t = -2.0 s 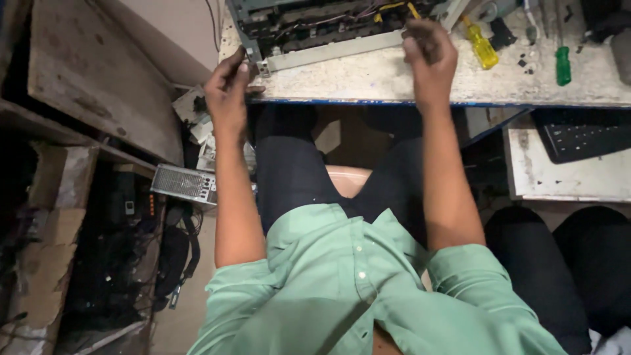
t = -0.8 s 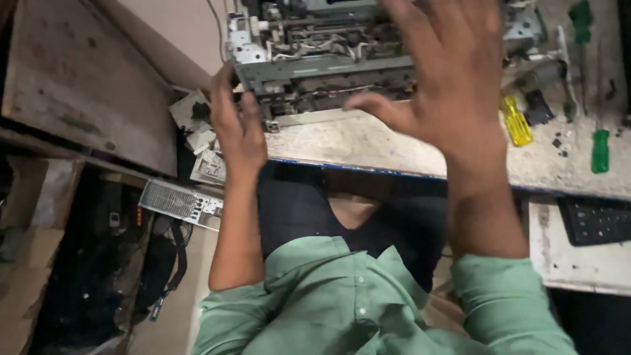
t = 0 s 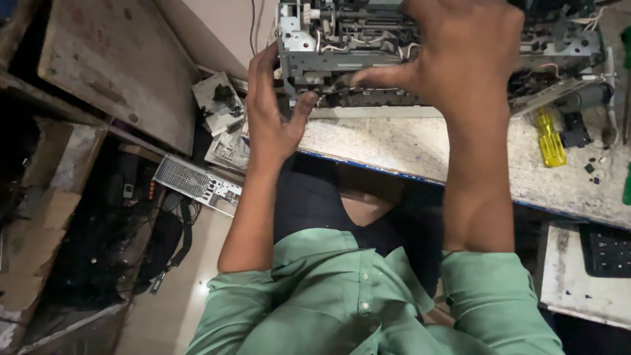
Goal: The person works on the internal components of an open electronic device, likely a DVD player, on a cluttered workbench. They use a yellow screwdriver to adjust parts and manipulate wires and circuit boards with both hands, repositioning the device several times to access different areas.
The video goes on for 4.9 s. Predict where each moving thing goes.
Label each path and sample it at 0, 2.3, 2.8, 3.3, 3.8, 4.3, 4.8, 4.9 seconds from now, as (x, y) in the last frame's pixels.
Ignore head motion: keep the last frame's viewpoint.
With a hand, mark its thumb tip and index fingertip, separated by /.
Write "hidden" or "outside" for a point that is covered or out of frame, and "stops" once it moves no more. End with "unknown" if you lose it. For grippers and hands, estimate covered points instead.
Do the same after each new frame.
open printer chassis: (424, 49) (423, 51) (424, 42) (429, 37) (432, 70) (440, 82) stops
left hand: (317, 92)/(277, 45) (315, 86)/(273, 38) (321, 93)/(272, 39) (325, 96)/(274, 43) (327, 127)/(279, 60) (270, 148)/(276, 62) (282, 137)/(278, 60) (280, 131)/(278, 60)
right hand: (370, 82)/(412, 14) (417, 68)/(444, 19) (401, 79)/(444, 27) (370, 87)/(404, 17) (394, 121)/(413, 83) (395, 136)/(416, 98) stops

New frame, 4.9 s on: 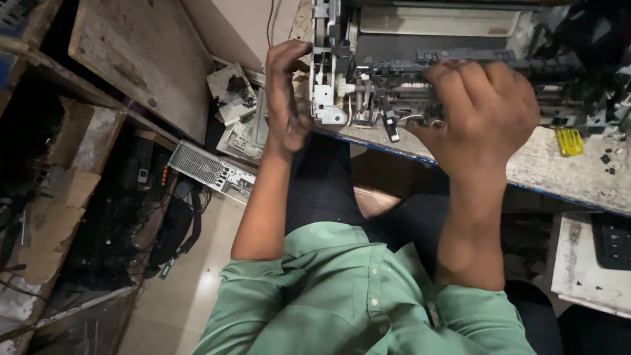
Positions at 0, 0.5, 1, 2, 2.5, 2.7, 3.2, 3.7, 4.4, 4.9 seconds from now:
open printer chassis: (463, 67) (461, 61) (459, 61) (390, 76) (384, 63) (391, 66) (375, 66) (382, 58) (389, 48) (395, 46)
yellow screwdriver: (569, 142) (569, 142) (569, 142) (569, 142) (569, 142) (569, 142) (543, 143) (571, 153) (558, 132) (553, 148)
left hand: (303, 114)/(302, 45) (311, 110)/(302, 48) (311, 108)/(299, 50) (259, 73)/(256, 63) (281, 59)/(272, 47) (284, 64)/(271, 49) (269, 70)/(257, 49) (282, 68)/(262, 46) (292, 52)/(289, 31) (301, 47)/(294, 32)
right hand: (411, 118)/(434, 82) (409, 112)/(432, 72) (405, 105)/(430, 68) (351, 86)/(390, 22) (381, 100)/(421, 67) (584, 154)/(583, 155) (540, 152)/(559, 141) (552, 150)/(586, 150) (538, 126)/(555, 126) (548, 115)/(553, 123)

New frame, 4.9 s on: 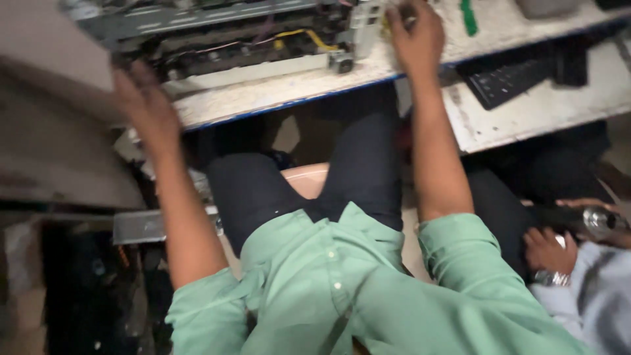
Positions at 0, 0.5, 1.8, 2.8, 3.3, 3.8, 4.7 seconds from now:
open printer chassis: (227, 22) (246, 15) (246, 27) (242, 45) (249, 54) (238, 43) (232, 22)
small black plastic part: hidden outside outside hidden hidden hidden (422, 6)
left hand: (138, 67)/(128, 56) (145, 53)/(131, 41) (274, 53)/(243, 18) (268, 53)/(266, 21) (273, 52)/(256, 25) (272, 55)/(260, 19) (269, 64)/(257, 33)
right hand: (391, 10)/(400, 15) (393, 11)/(400, 9) (406, 2)/(408, 4) (405, 11)/(409, 14) (399, 10)/(411, 15) outside (412, 15)/(420, 17)

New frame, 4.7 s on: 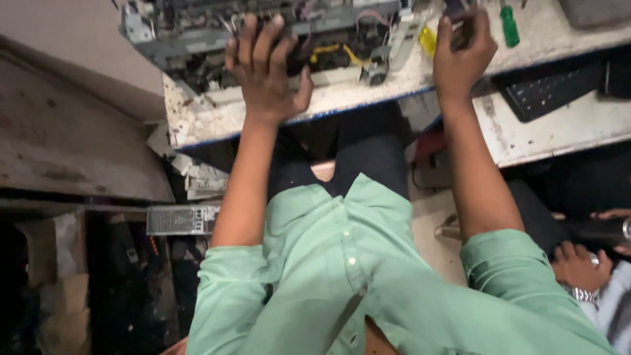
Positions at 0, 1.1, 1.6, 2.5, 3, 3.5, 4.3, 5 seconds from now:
open printer chassis: (271, 35) (269, 23) (269, 23) (269, 23) (269, 23) (269, 23) (278, 21) (278, 2)
small black plastic part: (457, 14) hidden (455, 9) hidden hidden hidden (475, 13) hidden
left hand: (300, 68)/(291, 40) (316, 80)/(297, 58) (317, 91)/(318, 84) (297, 72)/(288, 42) (296, 68)/(292, 47) (296, 69)/(293, 59) (146, 86)/(132, 52) (162, 80)/(150, 41)
right hand: (446, 18)/(455, 21) (423, 55)/outside (437, 32)/(462, 5) (443, 54)/(460, 28) (436, 56)/(447, 46) (449, 50)/(452, 23) (435, 64)/(446, 64) (418, 20)/(422, 11)

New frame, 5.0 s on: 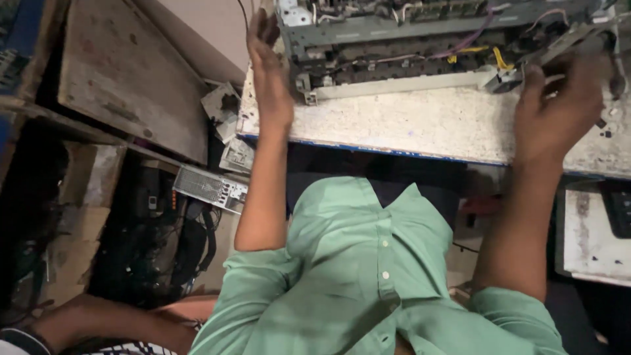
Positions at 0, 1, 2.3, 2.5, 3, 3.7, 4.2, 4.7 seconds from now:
open printer chassis: (434, 30) (412, 40) (412, 47) (409, 47) (400, 48) (410, 48) (394, 50) (406, 55)
yellow screwdriver: hidden (565, 95) (573, 105) stops
left hand: (260, 59)/(259, 14) (253, 59)/(264, 25) (269, 55)/(265, 20) (266, 55)/(264, 30) stops
right hand: (540, 82)/(550, 76) (541, 81)/(543, 77) (537, 99)/(605, 47) (538, 99)/(609, 45) (560, 89)/outside (533, 83)/(598, 50) (545, 82)/outside (533, 80)/(585, 56)

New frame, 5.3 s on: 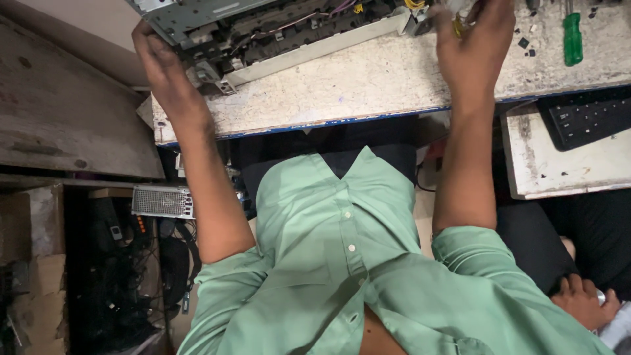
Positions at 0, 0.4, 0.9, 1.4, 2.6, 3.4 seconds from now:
open printer chassis: (286, 18) (285, 19) (285, 17) (286, 5) (295, 2) outside
left hand: (163, 57)/(160, 19) (160, 53)/(149, 14) (144, 59)/(121, 24) (420, 58)/(422, 20) (439, 66)/(436, 34) (432, 64)/(435, 32)
right hand: (439, 12)/outside (451, 8)/(457, 2) (452, 5)/(459, 1) outside outside (504, 71)/(520, 49)

